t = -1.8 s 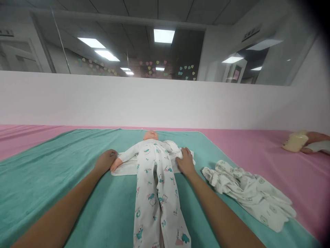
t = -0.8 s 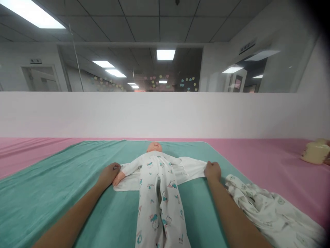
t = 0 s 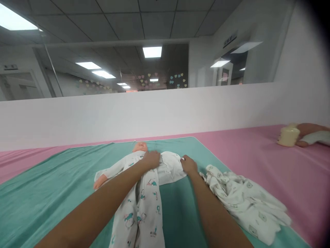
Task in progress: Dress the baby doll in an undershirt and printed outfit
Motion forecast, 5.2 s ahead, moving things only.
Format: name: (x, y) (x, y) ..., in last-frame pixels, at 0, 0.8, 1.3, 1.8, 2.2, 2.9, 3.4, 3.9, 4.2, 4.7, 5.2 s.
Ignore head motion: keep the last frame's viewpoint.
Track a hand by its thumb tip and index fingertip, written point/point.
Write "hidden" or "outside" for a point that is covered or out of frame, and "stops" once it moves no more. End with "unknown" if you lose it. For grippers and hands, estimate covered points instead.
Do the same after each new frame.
baby doll: (137, 156) (120, 156) (137, 158) (130, 159) (116, 164) stops
white baby pants with teal print: (140, 203) (140, 203) (140, 203) (140, 203) (131, 205) (126, 216) (121, 222) (126, 218) (125, 218) (125, 220) (129, 218)
white baby undershirt: (169, 168) (157, 171) (166, 174) (153, 173) stops
left hand: (159, 163)/(159, 160) (143, 151)/(144, 148) (163, 161)/(166, 159) (148, 163)/(151, 158) (125, 174)/(123, 164) (121, 176)/(117, 177) (119, 180)/(114, 185) (118, 174)/(119, 178) (113, 184)/(118, 180) (110, 197)/(121, 183) (119, 183)/(120, 182)
right hand: (182, 159)/(182, 161) (193, 153)/(190, 157) (185, 154)/(183, 159) (161, 160)/(161, 153) (145, 169)/(148, 164) (136, 184)/(143, 179) (124, 211)/(139, 200) (134, 183)/(144, 186) (135, 183)/(145, 187) (135, 182)/(146, 185) (141, 174)/(145, 179)

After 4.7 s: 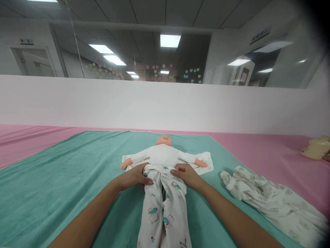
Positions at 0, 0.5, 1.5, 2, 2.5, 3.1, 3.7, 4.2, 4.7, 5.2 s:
left hand: (153, 182)/(158, 170) (157, 170)/(154, 169) (157, 176)/(147, 179) (156, 170)/(152, 167) (157, 170)/(146, 173) (157, 172)/(143, 174) (159, 179)/(143, 179) stops
right hand: (172, 171)/(180, 176) (175, 164)/(177, 169) (171, 177)/(179, 180) (171, 176)/(181, 179) (170, 176)/(179, 179) (170, 175)/(179, 179) (171, 176)/(177, 180) stops

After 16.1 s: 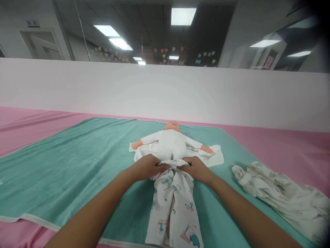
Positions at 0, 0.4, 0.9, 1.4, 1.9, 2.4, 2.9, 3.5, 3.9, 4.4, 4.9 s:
white baby pants with teal print: (173, 202) (173, 202) (173, 202) (173, 202) (173, 202) (173, 202) (173, 203) (173, 202) (174, 202) (174, 205) (176, 210)
left hand: (170, 166)/(156, 170) (170, 165)/(157, 170) (170, 166)/(156, 170) (170, 166)/(156, 169) (170, 166)/(155, 169) (170, 166)/(155, 170) (170, 166)/(156, 171) (170, 166)/(155, 169) (170, 167)/(154, 170) (168, 183)/(160, 181) (158, 207)/(169, 198)
right hand: (179, 165)/(183, 171) (179, 165)/(182, 170) (179, 165)/(183, 170) (179, 165)/(183, 170) (178, 165)/(183, 171) (178, 165)/(182, 170) (178, 165)/(183, 170) (179, 166)/(183, 171) (179, 166)/(183, 171) (182, 169)/(181, 169) (184, 170)/(184, 170)

